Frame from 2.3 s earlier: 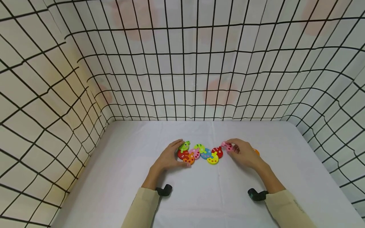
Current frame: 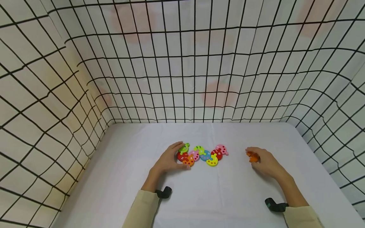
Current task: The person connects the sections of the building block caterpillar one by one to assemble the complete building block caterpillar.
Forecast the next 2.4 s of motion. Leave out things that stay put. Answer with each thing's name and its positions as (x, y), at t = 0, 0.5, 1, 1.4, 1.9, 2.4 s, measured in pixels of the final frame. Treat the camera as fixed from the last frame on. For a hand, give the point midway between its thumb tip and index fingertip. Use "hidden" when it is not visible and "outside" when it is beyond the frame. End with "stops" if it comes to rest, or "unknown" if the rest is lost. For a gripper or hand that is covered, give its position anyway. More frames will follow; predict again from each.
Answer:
orange caterpillar block: (253, 156) (252, 157) (250, 156) (242, 154) (231, 153) (228, 153)
right hand: (251, 156) (251, 157) (250, 156) (242, 153) (232, 153) (229, 153)

